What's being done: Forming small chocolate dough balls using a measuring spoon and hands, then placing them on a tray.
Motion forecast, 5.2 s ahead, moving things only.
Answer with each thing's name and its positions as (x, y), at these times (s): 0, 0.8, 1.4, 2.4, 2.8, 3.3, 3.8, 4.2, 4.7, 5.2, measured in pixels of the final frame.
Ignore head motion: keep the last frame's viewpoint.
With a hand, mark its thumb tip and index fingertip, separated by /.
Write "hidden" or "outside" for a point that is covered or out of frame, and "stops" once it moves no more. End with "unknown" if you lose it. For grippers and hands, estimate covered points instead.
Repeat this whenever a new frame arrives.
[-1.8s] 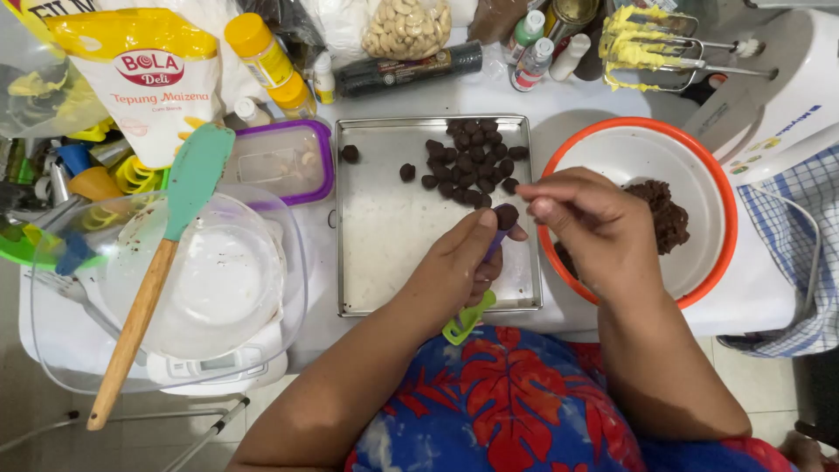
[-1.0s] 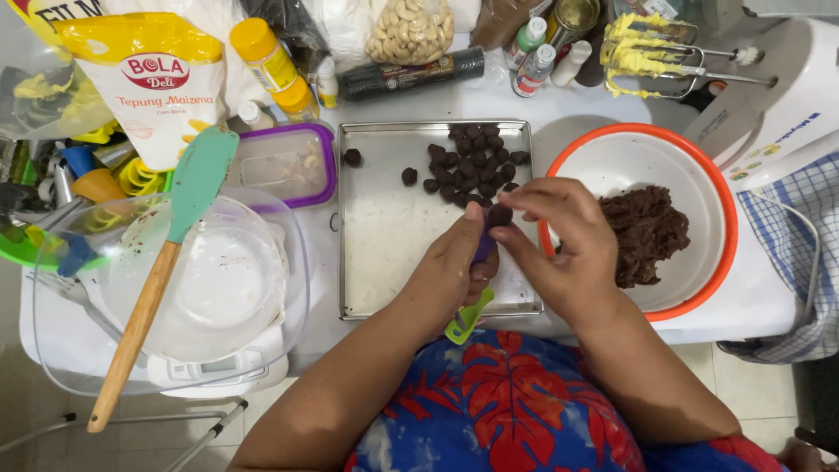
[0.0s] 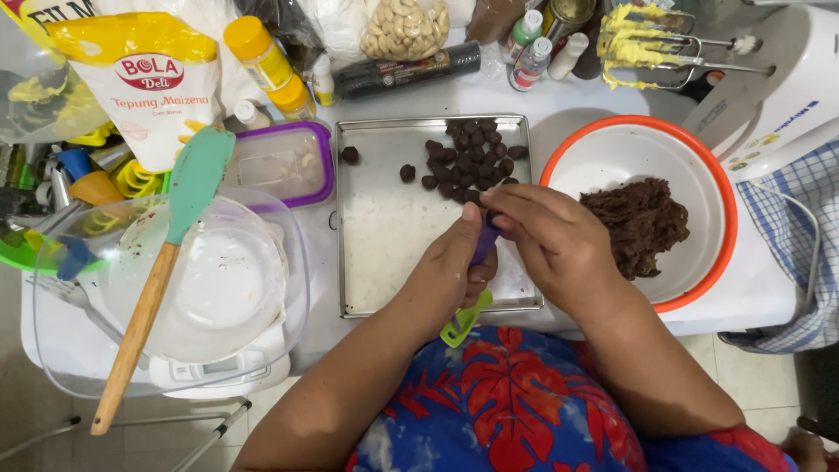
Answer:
small chocolate dough ball: hidden hidden hidden (584, 173) (579, 178) (575, 184) (581, 182) (586, 179) (593, 177) (538, 193)
left hand: (470, 210)/(499, 244) (459, 199)/(505, 230) (467, 200)/(514, 232) (462, 197)/(509, 230) (460, 196)/(504, 226) (458, 196)/(505, 227) (462, 200)/(501, 231) (463, 200)/(504, 231) (460, 200)/(504, 231) (474, 196)/(511, 226)
right hand: (491, 213)/(481, 200) (621, 179)/(601, 170) (579, 200)/(577, 185) (582, 191)/(581, 165) (581, 192)/(575, 168) (579, 189)/(573, 178) (611, 166)/(599, 168) (585, 195)/(581, 186) (606, 173)/(589, 172) (546, 199)/(547, 181)

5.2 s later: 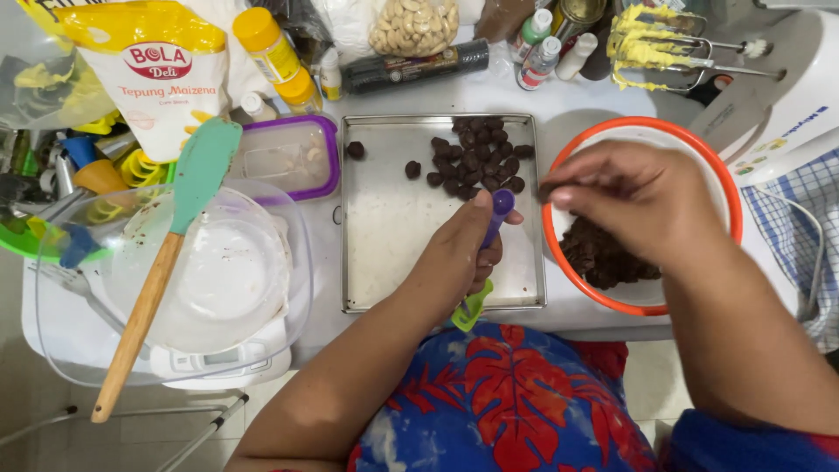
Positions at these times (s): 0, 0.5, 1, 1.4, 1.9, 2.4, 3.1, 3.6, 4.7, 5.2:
purple and green measuring spoon set: (492, 231) (490, 235) (491, 235) (488, 234) (501, 244) (502, 244) (486, 239) (488, 241) (494, 245) (485, 249)
small chocolate dough ball: (547, 191) (498, 204) (501, 201) (502, 201) (514, 214) (514, 215) (498, 206) (496, 210) (504, 211) (502, 220)
left hand: (483, 192)/(518, 224) (486, 199)/(504, 229) (486, 194)/(515, 221) (485, 194)/(516, 224) (494, 206)/(519, 239) (498, 213)/(523, 220) (478, 200)/(516, 209) (485, 206)/(509, 218) (484, 207)/(511, 241) (476, 201)/(504, 242)
right hand: (554, 197)/(556, 179) (515, 206)/(500, 201) (534, 188)/(524, 173) (610, 184)/(606, 171) (526, 199)/(520, 191) (546, 187)/(525, 197) (548, 205)/(523, 175) (499, 224)/(497, 196) (500, 217)/(503, 197) (488, 234)/(497, 201)

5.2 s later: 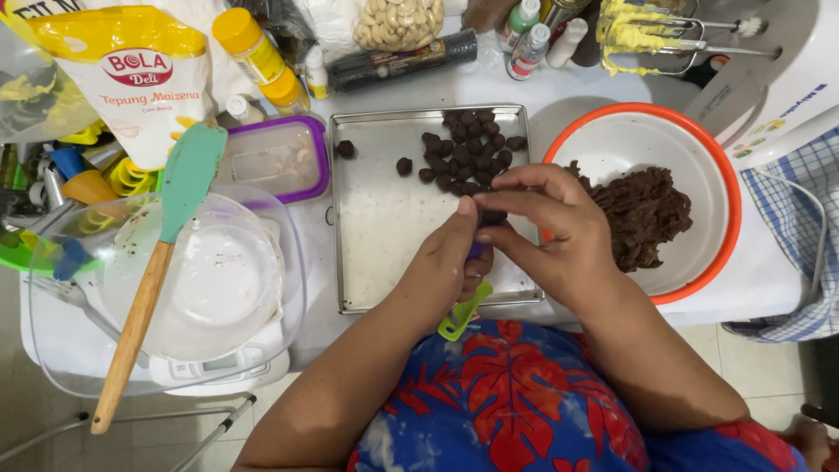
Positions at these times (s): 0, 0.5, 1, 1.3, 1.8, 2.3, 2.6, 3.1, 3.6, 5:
purple and green measuring spoon set: (476, 245) (480, 245) (484, 243) (451, 228) (460, 229) (467, 233) (465, 234) (467, 232) (471, 228) (481, 238)
small chocolate dough ball: (492, 215) (495, 212) (527, 164) (546, 135) hidden hidden hidden hidden hidden hidden
small chocolate dough ball: hidden hidden hidden hidden hidden hidden (599, 150) (583, 182) (600, 151) (493, 205)
left hand: (464, 197)/(495, 238) (470, 204)/(496, 242) (474, 197)/(499, 245) (430, 190)/(482, 219) (443, 191)/(490, 223) (450, 194)/(499, 223) (449, 196)/(496, 225) (451, 192)/(501, 224) (458, 187)/(498, 222) (470, 194)/(504, 224)
right hand: (477, 230)/(485, 197) (481, 219)/(484, 192) (508, 200)/(488, 172) (554, 134)/(532, 122) (598, 130)/(580, 127) (565, 183)/(565, 167) (583, 167)/(581, 159) (579, 181)/(578, 176) (605, 145)/(593, 134) (484, 228)/(492, 184)

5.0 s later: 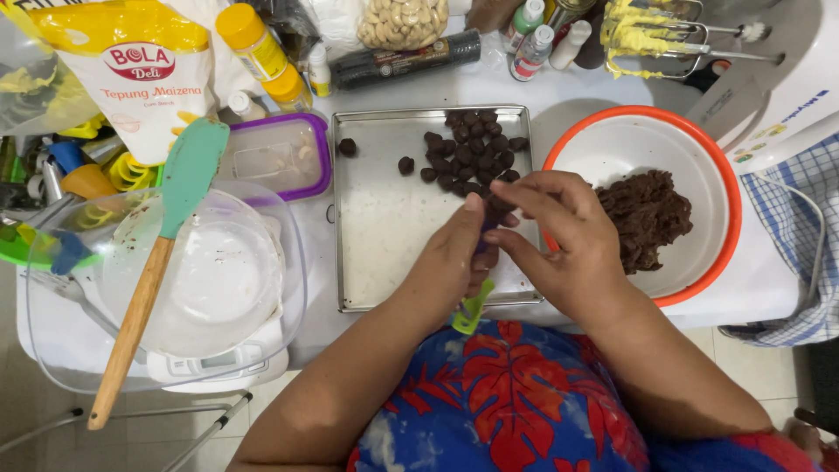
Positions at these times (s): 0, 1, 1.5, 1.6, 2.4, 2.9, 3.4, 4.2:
right hand: (488, 227)/(498, 183) (510, 233)/(500, 222) (533, 192)/(516, 182) (529, 193)/(518, 171) (497, 230)/(499, 186) (538, 194)/(521, 188) (499, 217)/(514, 188) (644, 176)/(632, 158)

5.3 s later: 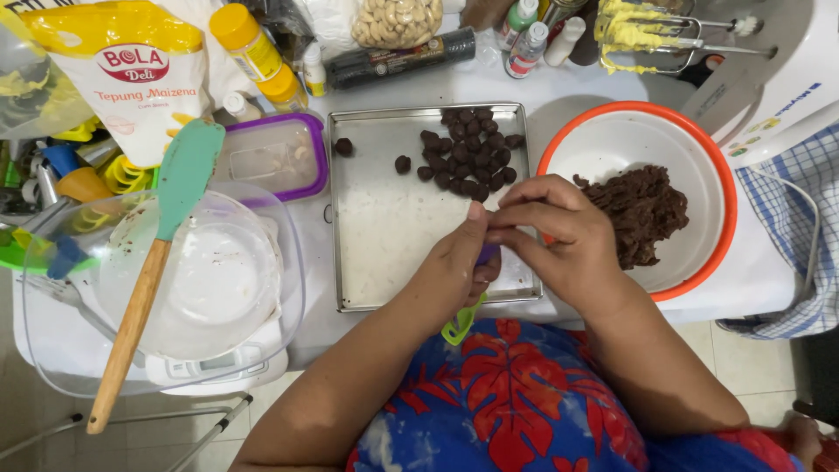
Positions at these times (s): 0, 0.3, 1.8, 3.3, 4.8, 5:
purple and green measuring spoon set: (485, 250) (485, 248) (466, 226) (467, 227) (477, 238) (478, 241)
small chocolate dough ball: hidden hidden (580, 179) (563, 177) (487, 206) (488, 210)
left hand: (475, 208)/(503, 252) (476, 205)/(501, 251) (453, 190)/(494, 217) (457, 190)/(495, 216) (465, 200)/(501, 222) (468, 200)/(499, 216)
right hand: (489, 232)/(493, 209) (488, 237)/(492, 199) (577, 208)/(574, 185) (567, 181)/(560, 162) (517, 196)/(500, 181) (483, 221)/(484, 199)

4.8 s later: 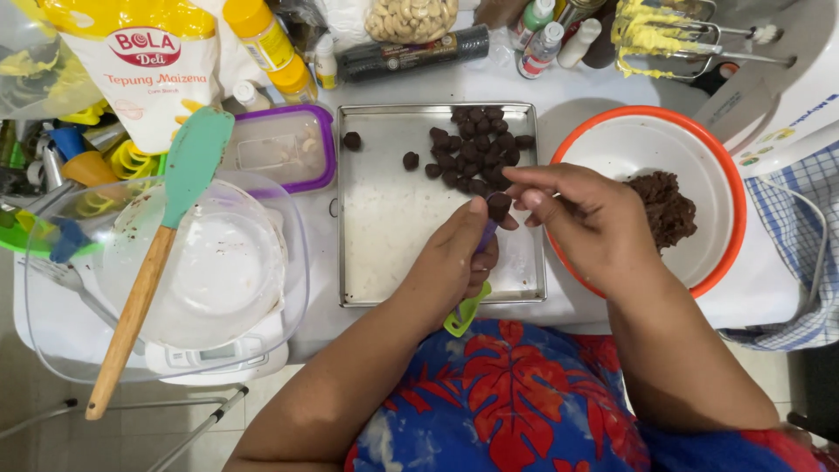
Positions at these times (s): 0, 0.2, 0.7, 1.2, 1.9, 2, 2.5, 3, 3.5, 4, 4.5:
left hand: (476, 197)/(511, 221) (479, 197)/(509, 215) (491, 200)/(516, 217) (480, 194)/(519, 230) (499, 206)/(522, 221) (486, 199)/(522, 224) (490, 203)/(519, 219) (494, 202)/(523, 238) (494, 201)/(522, 214) (479, 196)/(516, 237) (482, 198)/(511, 238)
right hand: (530, 195)/(513, 180) (494, 219)/(496, 197) (519, 200)/(507, 205) (645, 177)/(634, 168) (516, 205)/(522, 198) (543, 187)/(532, 179) (525, 197)/(522, 200) (640, 176)/(619, 164) (513, 199)/(515, 194) (521, 200)/(510, 184) (492, 225)/(498, 179)

